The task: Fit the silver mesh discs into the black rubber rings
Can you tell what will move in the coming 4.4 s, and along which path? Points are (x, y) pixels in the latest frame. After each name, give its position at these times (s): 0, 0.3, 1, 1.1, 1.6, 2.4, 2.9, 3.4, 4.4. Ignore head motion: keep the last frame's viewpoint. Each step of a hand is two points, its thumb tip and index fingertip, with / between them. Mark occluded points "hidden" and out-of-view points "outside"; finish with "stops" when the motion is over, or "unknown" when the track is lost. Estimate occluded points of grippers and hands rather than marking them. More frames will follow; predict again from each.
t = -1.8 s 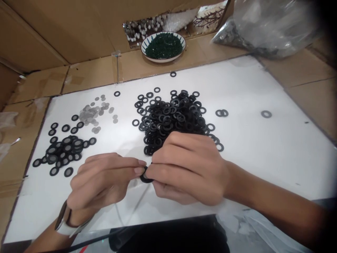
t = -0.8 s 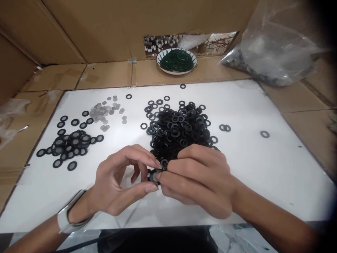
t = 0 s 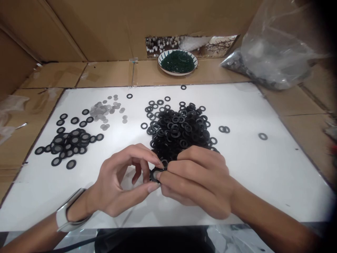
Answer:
black rubber ring: (156, 176) (155, 174) (156, 173) (156, 173) (156, 173) (155, 178) (154, 181) (150, 172) (60, 169)
silver mesh disc: (156, 176) (155, 173) (156, 172) (156, 172) (156, 173) (155, 178) (154, 181) (151, 172) hidden
left hand: (153, 184)/(157, 163) (153, 182)/(156, 162) (159, 181)/(158, 158) (160, 181)/(158, 158) (162, 183)/(161, 159) (163, 195)/(161, 159) (156, 192)/(163, 160) (153, 175)/(158, 158) (81, 164)/(83, 154)
right hand: (160, 173)/(161, 176) (162, 175)/(158, 173) (167, 176)/(166, 180) (166, 176)/(165, 179) (167, 178)/(163, 179) (166, 184)/(163, 186) (165, 183)/(163, 188) (157, 175)/(158, 178) (144, 181)/(147, 171)

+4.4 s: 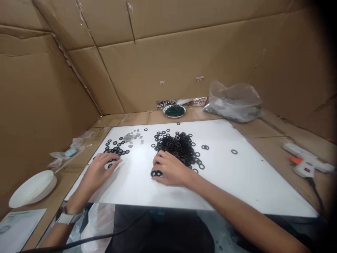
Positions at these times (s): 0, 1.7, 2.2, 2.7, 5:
silver mesh disc: hidden (144, 139) (144, 139) (146, 141) (197, 177)
black cable: (92, 238) hidden outside outside hidden
right hand: (152, 178)/(154, 173) (143, 143)/(145, 140) (143, 143)/(145, 140) (144, 143)/(145, 140) (193, 180)/(202, 178)

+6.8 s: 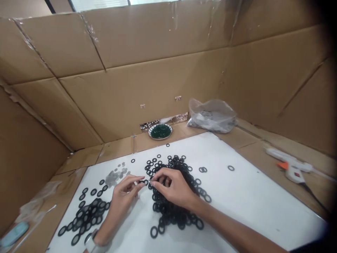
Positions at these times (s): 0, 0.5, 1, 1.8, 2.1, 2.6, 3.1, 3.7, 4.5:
black rubber ring: (144, 183) (147, 185) (149, 185) (152, 187) (153, 188) (152, 192) (154, 194) (151, 187) (152, 190)
silver mesh disc: (150, 182) (150, 185) (150, 186) (152, 187) (153, 189) (152, 192) (154, 194) (151, 187) (152, 190)
left hand: (144, 183)/(145, 178) (148, 185)/(148, 187) (148, 186)/(147, 182) (152, 192)/(149, 183) (154, 193)/(152, 185) (151, 191)/(135, 196) (152, 197)/(144, 199) (148, 189)/(134, 200) (151, 192)/(134, 197)
right hand: (152, 183)/(152, 183) (152, 185)/(151, 186) (153, 187)/(150, 186) (152, 187)/(151, 185) (151, 191)/(153, 189) (153, 191)/(156, 192) (156, 194)/(157, 197) (149, 190)/(152, 188) (152, 189)/(156, 192)

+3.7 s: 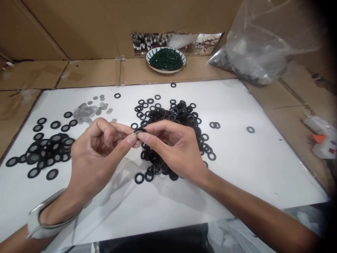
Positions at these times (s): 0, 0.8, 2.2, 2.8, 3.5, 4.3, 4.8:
black rubber ring: (139, 133) (141, 138) (137, 137) (138, 140) (138, 139) (140, 144) (141, 147)
left hand: (135, 136)/(109, 147) (138, 140)/(108, 143) (137, 139)/(129, 128) (136, 144)/(143, 132) (134, 143)/(141, 134) (133, 150)/(139, 138) (131, 153)/(138, 141)
right hand: (135, 138)/(141, 135) (141, 137)/(148, 141) (141, 145)/(144, 147) (144, 145)/(145, 147) (145, 144)/(143, 148) (143, 149)/(141, 150) (143, 149)/(139, 151)

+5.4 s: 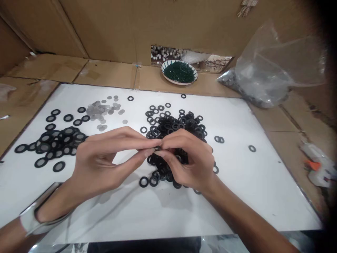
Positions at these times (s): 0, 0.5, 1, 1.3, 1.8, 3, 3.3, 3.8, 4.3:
black rubber ring: (157, 148) (156, 145) (157, 146) (158, 145) (159, 144) (157, 145) (156, 144) (158, 144) (155, 139)
left hand: (149, 150)/(163, 141) (149, 146)/(162, 135) (148, 146)/(165, 139) (149, 147)/(167, 139) (151, 147)/(166, 139) (152, 148)/(151, 146) (152, 147)/(150, 146) (152, 146)/(150, 150) (147, 141)/(146, 147)
right hand: (158, 151)/(161, 154) (156, 151)/(159, 146) (160, 146)/(163, 149) (162, 146)/(164, 149) (163, 146)/(164, 150) (156, 147)/(159, 150) (157, 147)/(160, 150) (158, 147)/(162, 153) (155, 149)/(157, 136)

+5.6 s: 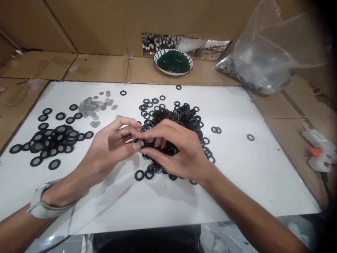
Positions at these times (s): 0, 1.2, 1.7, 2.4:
left hand: (143, 142)/(140, 128) (111, 124)/(110, 122) (119, 116)/(117, 116) (123, 116)/(117, 117)
right hand: (144, 151)/(140, 139) (155, 133)/(147, 123) stops

